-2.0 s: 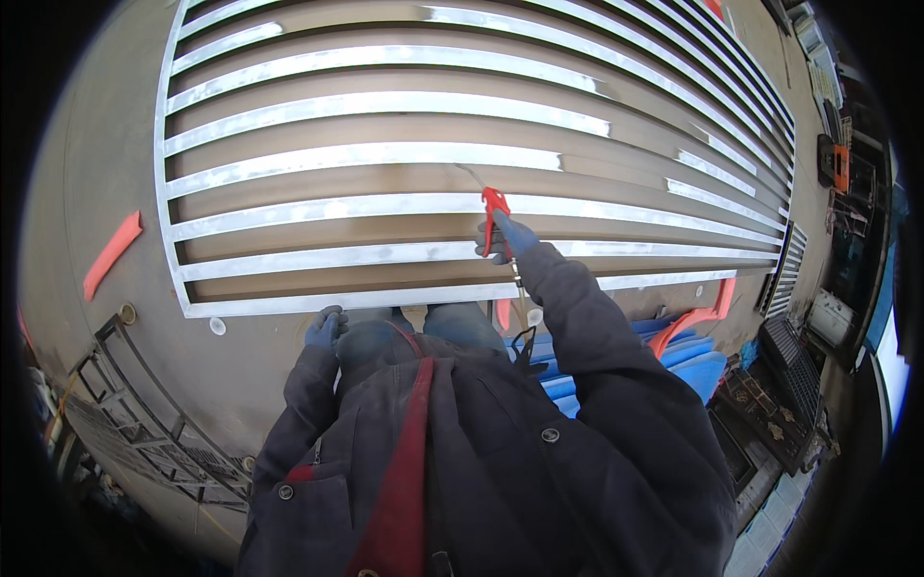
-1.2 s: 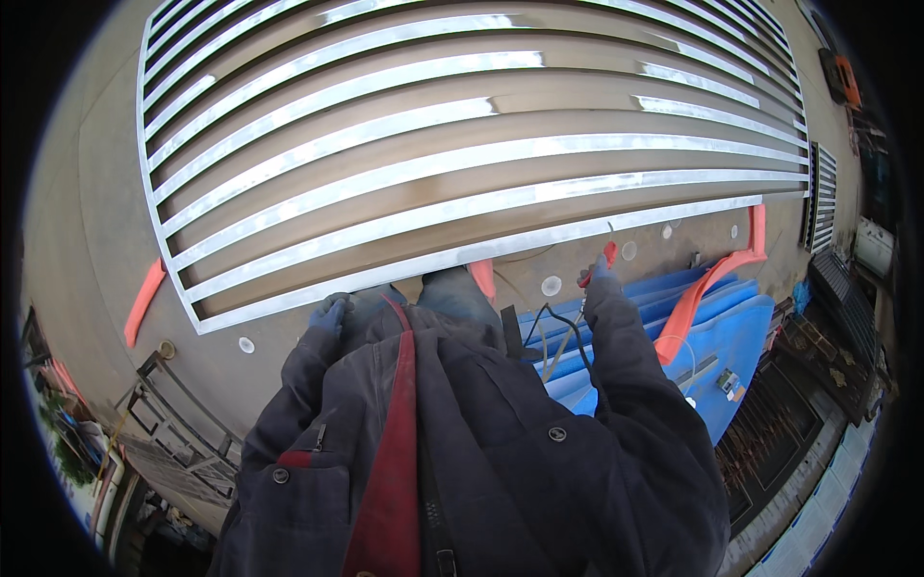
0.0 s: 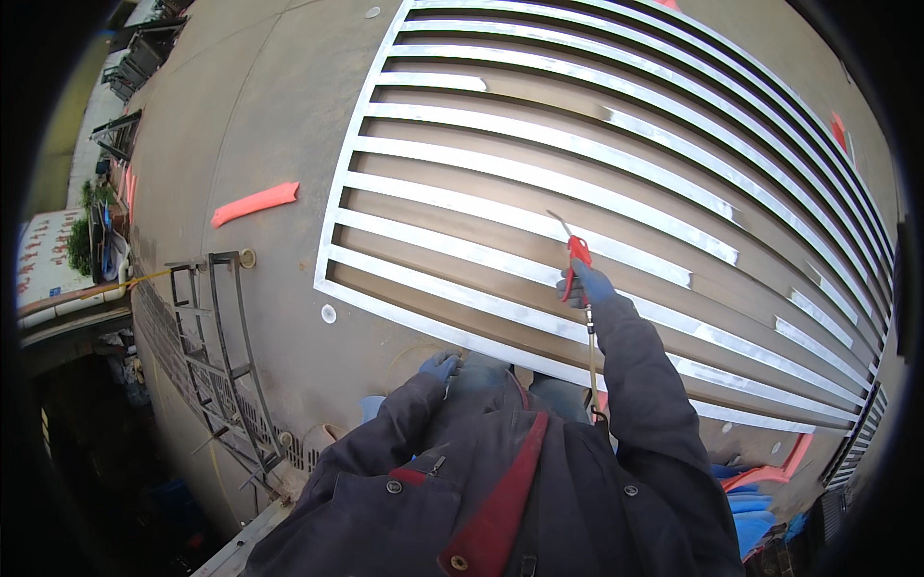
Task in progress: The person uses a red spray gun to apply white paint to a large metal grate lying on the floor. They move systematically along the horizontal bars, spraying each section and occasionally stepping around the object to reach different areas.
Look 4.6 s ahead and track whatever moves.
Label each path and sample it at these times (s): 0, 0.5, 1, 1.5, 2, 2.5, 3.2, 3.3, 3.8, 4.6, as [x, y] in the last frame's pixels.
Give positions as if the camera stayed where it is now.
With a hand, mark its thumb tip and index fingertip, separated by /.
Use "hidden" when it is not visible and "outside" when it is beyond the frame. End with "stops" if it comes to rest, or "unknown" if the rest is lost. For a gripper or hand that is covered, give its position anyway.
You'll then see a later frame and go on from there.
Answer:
red spray gun with air hose: [577, 254] [737, 290] [574, 255] [628, 266] [671, 224] [699, 197] [601, 140] [636, 136] [512, 118] [464, 108]
left hand: [455, 358]/[460, 355] [458, 287]/[461, 286] [565, 234]/[573, 241] [612, 240]/[617, 245] [547, 263]/[543, 263] [495, 256]/[485, 244] [472, 225]/[457, 203] stops
right hand: [579, 261]/[568, 276] [735, 281]/[724, 290] [555, 272]/[558, 277] [625, 292]/[618, 289] [691, 241]/[662, 257] [707, 199]/[681, 211] [616, 145]/[593, 166] [638, 141]/[614, 157] [520, 118]/[499, 141] [476, 105]/[458, 133]

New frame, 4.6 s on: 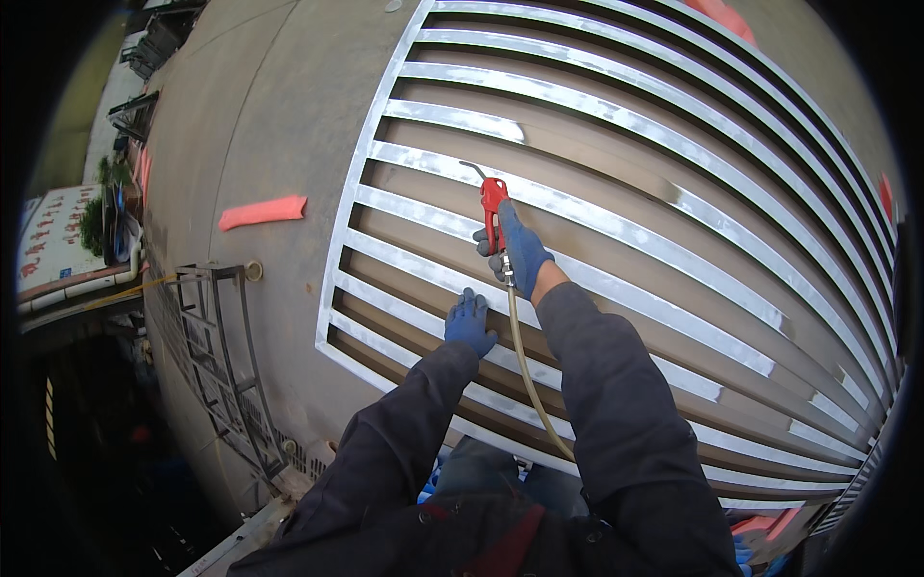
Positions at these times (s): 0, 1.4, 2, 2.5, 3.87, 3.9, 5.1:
red spray gun with air hose: [492, 199] [737, 257] [795, 268] [536, 146] [748, 243] [721, 226] [613, 164]
right hand: [510, 198]/[481, 236] [734, 246]/[700, 243] [791, 261]/[761, 261] [548, 146]/[523, 184] [758, 237]/[725, 241] [733, 224]/[699, 235] [616, 164]/[585, 198]

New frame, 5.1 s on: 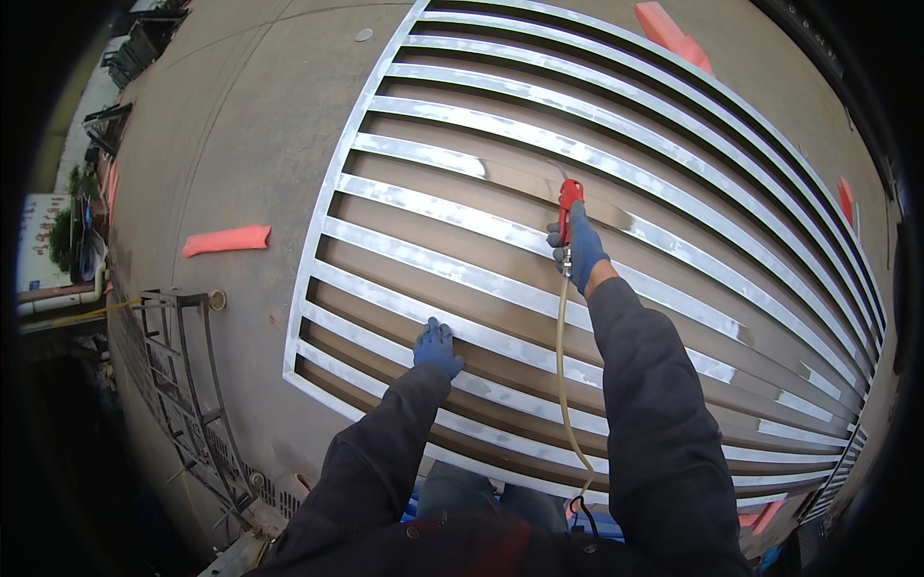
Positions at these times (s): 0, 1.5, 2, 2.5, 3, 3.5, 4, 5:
red spray gun with air hose: [569, 198] [383, 213] [386, 235] [349, 281] [365, 321] [367, 428] [638, 440] [681, 434]
left hand: [459, 357]/[443, 324] [464, 357]/[446, 324] [465, 356]/[447, 326] [458, 344]/[443, 324] [457, 434]/[448, 414] [437, 482]/[435, 471] [446, 496]/[443, 486] [449, 433]/[442, 418]
right hand: [572, 197]/[543, 230] [398, 206]/[392, 243] [385, 239]/[382, 274] [363, 272]/[364, 306] [370, 326]/[370, 357] [376, 422]/[390, 446] [627, 443]/[595, 455] [687, 446]/[656, 439]

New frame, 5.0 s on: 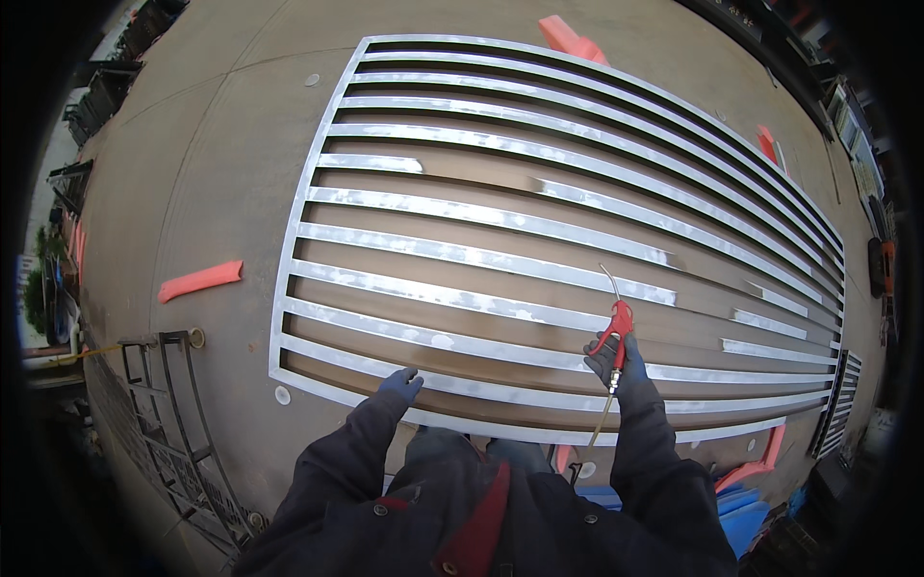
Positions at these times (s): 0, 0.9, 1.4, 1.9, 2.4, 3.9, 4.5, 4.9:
red spray gun with air hose: [619, 322] [471, 217] [677, 293] [616, 344] [576, 377] [409, 436] [362, 424] [308, 397]
left hand: [422, 379]/[415, 370] [426, 325]/[418, 305] [415, 395]/[408, 385] [413, 464]/[412, 459] [416, 470]/[414, 466] [360, 522]/[364, 520] [358, 538]/[364, 535] [281, 503]/[289, 503]
right hand: [629, 329]/[599, 333] [482, 219]/[472, 245] [673, 283]/[658, 292] [617, 349]/[596, 359] [578, 383]/[568, 394] [407, 445]/[416, 458] [358, 428]/[368, 441] [304, 396]/[309, 405]

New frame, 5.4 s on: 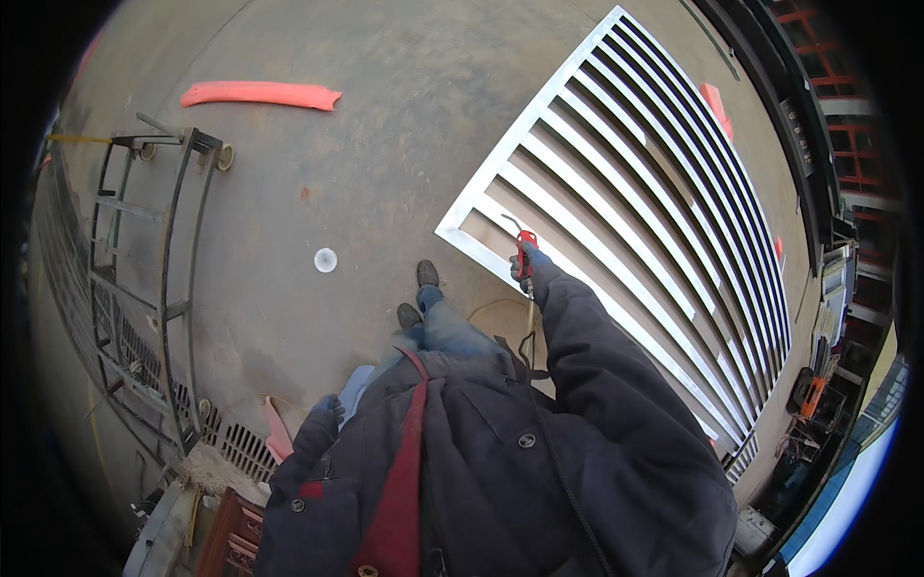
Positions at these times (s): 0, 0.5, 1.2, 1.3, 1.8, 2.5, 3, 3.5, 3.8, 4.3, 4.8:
red spray gun with air hose: [525, 244] [510, 248] [533, 210] [543, 208] [554, 179] [577, 159] [590, 146] [583, 127] [593, 114] [626, 128] [611, 120]
left hand: [335, 394]/[335, 398] [320, 347]/[324, 349] [291, 343]/[293, 344] [292, 343]/[293, 343] [321, 334]/[322, 335] [327, 311]/[330, 312] [329, 334]/[331, 334] [341, 344]/[342, 342] [335, 346]/[339, 346] [335, 347]/[339, 347] [330, 329]/[332, 329]
right hand: [522, 240]/[516, 251] [512, 244]/[503, 258] [529, 207]/[520, 219] [539, 201]/[529, 213] [548, 177]/[544, 186] [568, 155]/[560, 163] [588, 139]/[580, 147] [583, 121]/[575, 128] [595, 109]/[588, 116] [617, 121]/[611, 126] [601, 112]/[594, 120]

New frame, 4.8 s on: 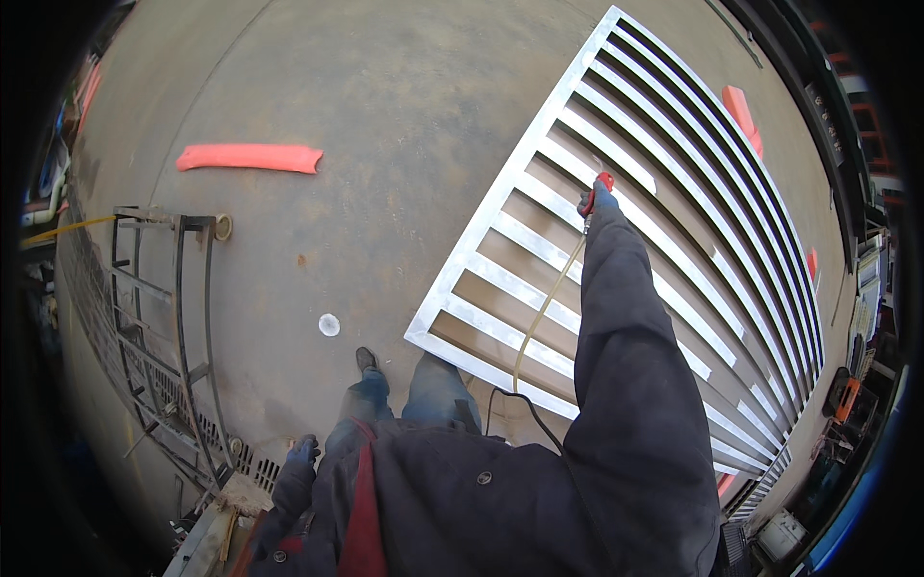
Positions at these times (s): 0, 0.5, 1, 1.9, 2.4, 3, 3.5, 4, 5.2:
red spray gun with air hose: [603, 183] [545, 267] [412, 344] [410, 314] [314, 378] [415, 120] [410, 120] [411, 127] outside
left hand: [311, 439]/[315, 435] [306, 413]/[313, 412] [256, 392]/[263, 392] [220, 283]/[224, 285] [234, 105]/[241, 105] [323, 6]/[324, 12] outside outside outside
right hand: [589, 174]/[582, 184] [550, 261]/[540, 270] [405, 355]/[401, 360] [385, 327]/[389, 335] [338, 317]/[329, 326] [401, 108]/[393, 118] [422, 102]/[406, 113] [411, 117]/[403, 117] outside

